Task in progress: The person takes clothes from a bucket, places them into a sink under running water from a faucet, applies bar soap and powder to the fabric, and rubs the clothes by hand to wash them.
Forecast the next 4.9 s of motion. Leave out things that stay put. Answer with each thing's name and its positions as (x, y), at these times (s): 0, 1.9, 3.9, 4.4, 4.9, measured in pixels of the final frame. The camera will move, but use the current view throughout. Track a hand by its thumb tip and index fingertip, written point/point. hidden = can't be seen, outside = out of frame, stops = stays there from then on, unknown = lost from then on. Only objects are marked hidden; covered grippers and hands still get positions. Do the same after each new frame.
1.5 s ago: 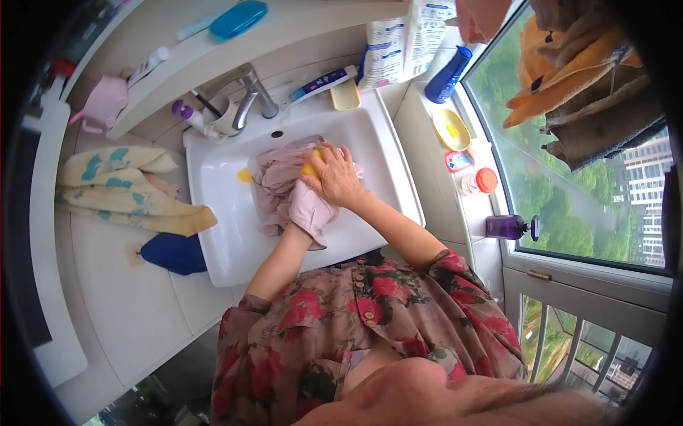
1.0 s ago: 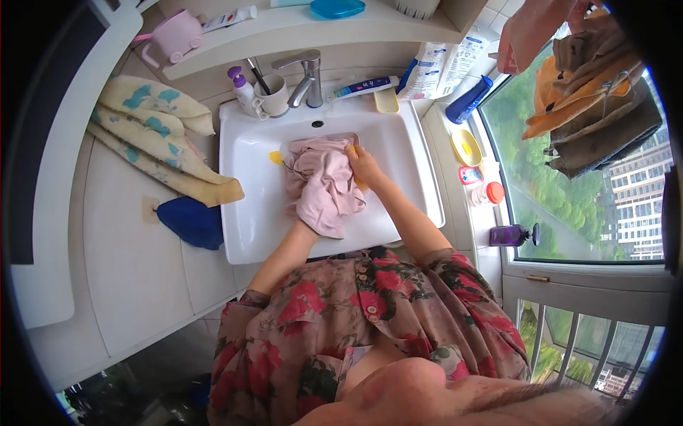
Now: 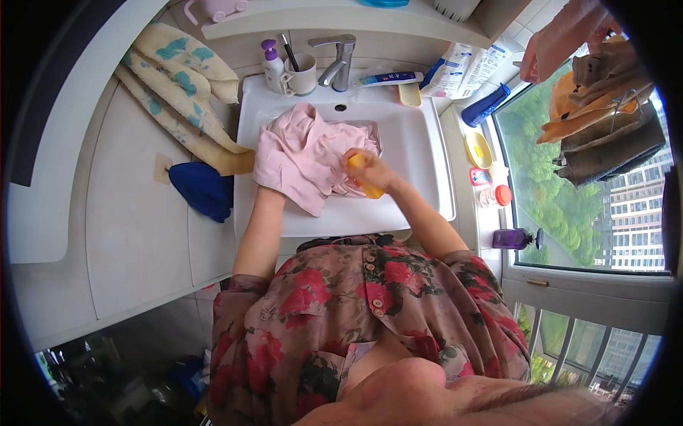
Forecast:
pink garment: (306, 158) (342, 153) (345, 159) (350, 164) (398, 144)
yellow soap bar: (364, 175) (323, 176) (366, 148) (366, 128) (480, 148)
left hand: (282, 123)/(300, 114) (301, 148)/(323, 139) (377, 156)/(377, 133) (390, 158)/(393, 140) (409, 139)/(415, 129)
right hand: (344, 170)/(343, 164) (310, 184)/(312, 163) (358, 125)/(357, 118) (364, 129)/(370, 116) (476, 149)/(485, 140)

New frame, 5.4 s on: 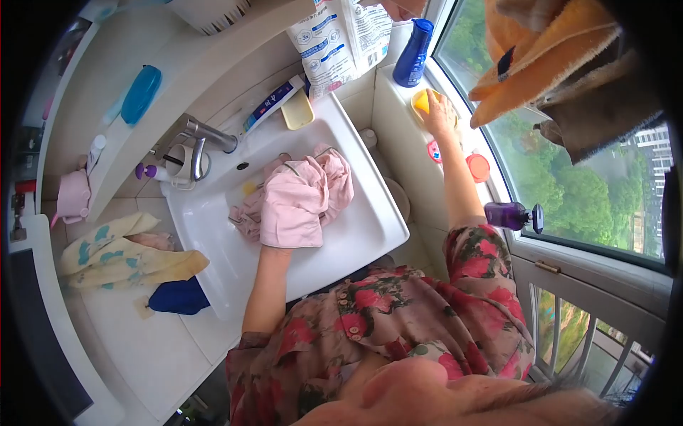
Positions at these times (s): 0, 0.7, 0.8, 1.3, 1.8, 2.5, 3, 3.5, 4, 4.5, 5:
pink garment: (295, 199) (299, 199) (307, 212) (309, 240) (294, 245) (306, 221) (313, 218) (304, 234) (304, 244) (316, 218) (302, 234)
left hand: (315, 188)/(316, 173) (280, 205)/(276, 194) (282, 208)/(282, 195) (276, 245)/(260, 226) (258, 253)/(264, 239) (261, 201)/(280, 186) (271, 205)/(289, 190) (280, 199)/(297, 186) (280, 223)/(289, 217) (245, 193)/(264, 180) (261, 203)/(278, 186)
right hand: (423, 105)/(429, 86) (303, 249)/(286, 231) (295, 250)/(280, 232) (300, 208)/(293, 214) (295, 197)/(267, 187) (247, 249)/(260, 238) (250, 237)/(263, 227) (264, 207)/(276, 197) (266, 213)/(277, 196) (240, 263)/(244, 249) (257, 202)/(268, 197)

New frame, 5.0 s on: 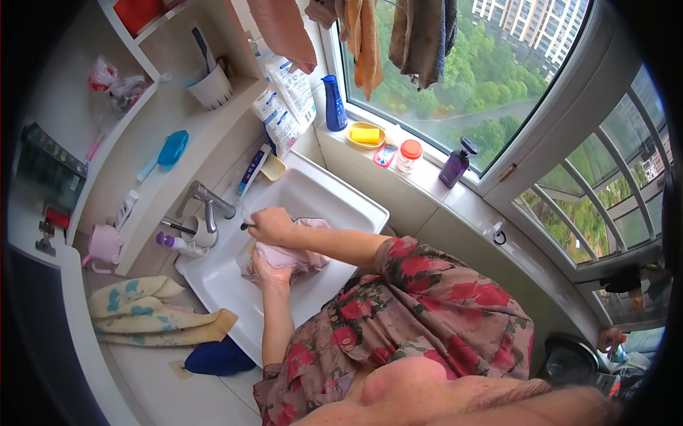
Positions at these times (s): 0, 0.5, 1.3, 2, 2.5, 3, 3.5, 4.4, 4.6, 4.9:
pink garment: (290, 255) (290, 256) (263, 243) (291, 245) (287, 244) (290, 254) (279, 249) (282, 246) (281, 253) (282, 261)
left hand: (253, 238)/(264, 225) (262, 236)/(278, 226) (209, 234)/(217, 226) (260, 237)/(268, 230) (250, 250)/(250, 238) (273, 253)/(272, 242) (238, 250)/(251, 236) (256, 246)/(266, 234) stops
right hand: (248, 232)/(256, 229) (247, 225)/(263, 226) (258, 216)/(254, 216) (252, 248)/(253, 240) (249, 262)/(252, 254) (265, 227)/(264, 218) (253, 247)/(256, 238) (259, 283)/(258, 273) (262, 253)/(264, 244) (259, 251)/(263, 246)

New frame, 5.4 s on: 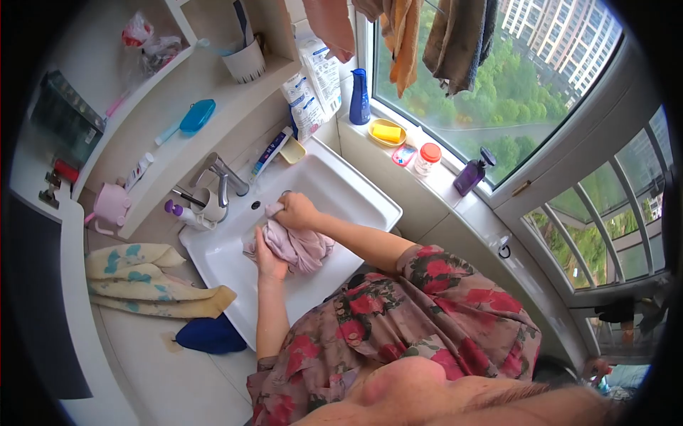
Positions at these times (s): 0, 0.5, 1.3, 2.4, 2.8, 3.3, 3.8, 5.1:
pink garment: (295, 244) (297, 242) (268, 217) (286, 231) (283, 228) (263, 255) (260, 241) (277, 250)
left hand: (260, 227)/(275, 215) (259, 256)/(265, 247) (201, 233)/(221, 212) (259, 239)/(267, 224) (259, 235)/(264, 226) (272, 245)/(256, 233) (272, 236)/(249, 213) (257, 243)/(269, 230)
right hand: (273, 209)/(282, 208) (311, 225)/(300, 204) (292, 158)/(283, 158) (261, 251)/(269, 243) (267, 175)/(277, 176) (281, 227)/(271, 210) (282, 219)/(274, 223) (263, 237)/(268, 227)

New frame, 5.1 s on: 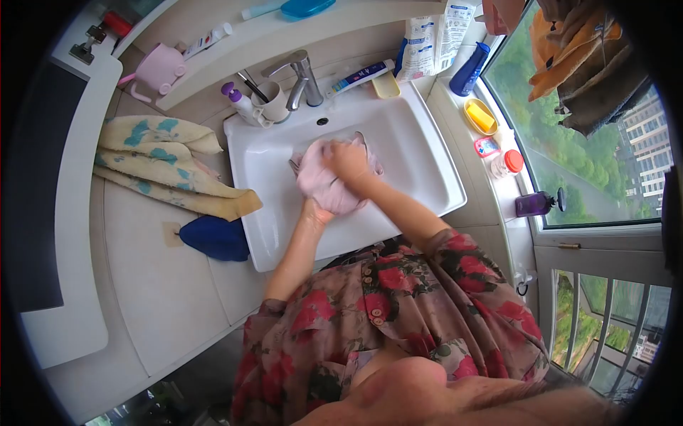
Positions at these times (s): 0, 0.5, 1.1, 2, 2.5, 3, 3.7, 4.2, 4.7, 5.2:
pink garment: (331, 179) (329, 179) (334, 184) (320, 189) (319, 182) (320, 178) (322, 186) (321, 181) (332, 184) (331, 174)
small yellow soap sliver: (316, 146) (316, 146) (316, 146) (316, 146) (321, 167) (325, 156) (331, 139) stops
left hand: (313, 163)/(332, 155) (300, 171)/(318, 159) (304, 177)/(317, 170) (276, 185)/(289, 188) (282, 169)/(313, 153) (282, 176)/(292, 169) (288, 199)/(279, 197) (301, 179)/(297, 167) (302, 170)/(320, 163) (267, 177)/(283, 175)
right hand: (323, 160)/(332, 151) (303, 211)/(299, 197) (312, 166)/(317, 159) (314, 159)/(314, 159) (297, 205)/(299, 201) (356, 138)/(364, 143) (326, 169)/(318, 157) (295, 187)/(296, 182) (316, 154)/(324, 154) (359, 120)/(361, 117)

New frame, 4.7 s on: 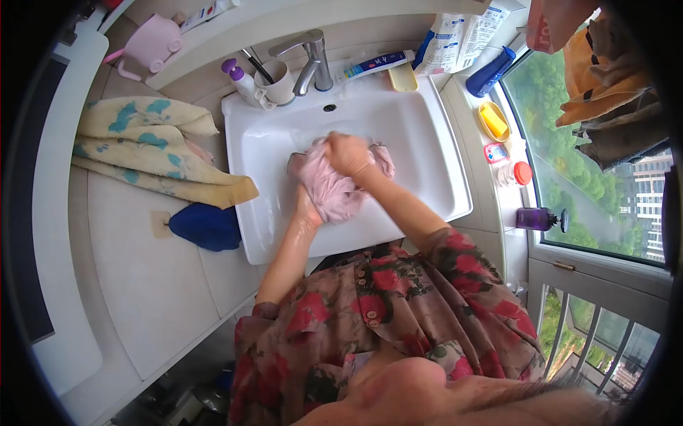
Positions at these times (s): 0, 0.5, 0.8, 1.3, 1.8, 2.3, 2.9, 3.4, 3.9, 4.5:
pink garment: (337, 180) (337, 168) (328, 173) (315, 177) (335, 171) (340, 175) (353, 168) (325, 173) (328, 172) (314, 178)
left hand: (307, 162)/(326, 156) (267, 166)/(285, 165) (276, 188)/(277, 183) (286, 169)/(308, 154) (322, 166)/(322, 158) (290, 168)/(297, 160) (313, 182)/(298, 169) (266, 160)/(272, 154) (264, 172)/(273, 177) (244, 167)/(253, 179)
right hand: (323, 146)/(331, 146) (373, 113)/(375, 109) (355, 158)/(354, 136) (302, 200)/(302, 195) (344, 136)/(348, 133) (386, 133)/(386, 130) (369, 89)/(356, 78) (371, 161)/(368, 144) (377, 121)/(378, 128) (352, 138)/(355, 150)

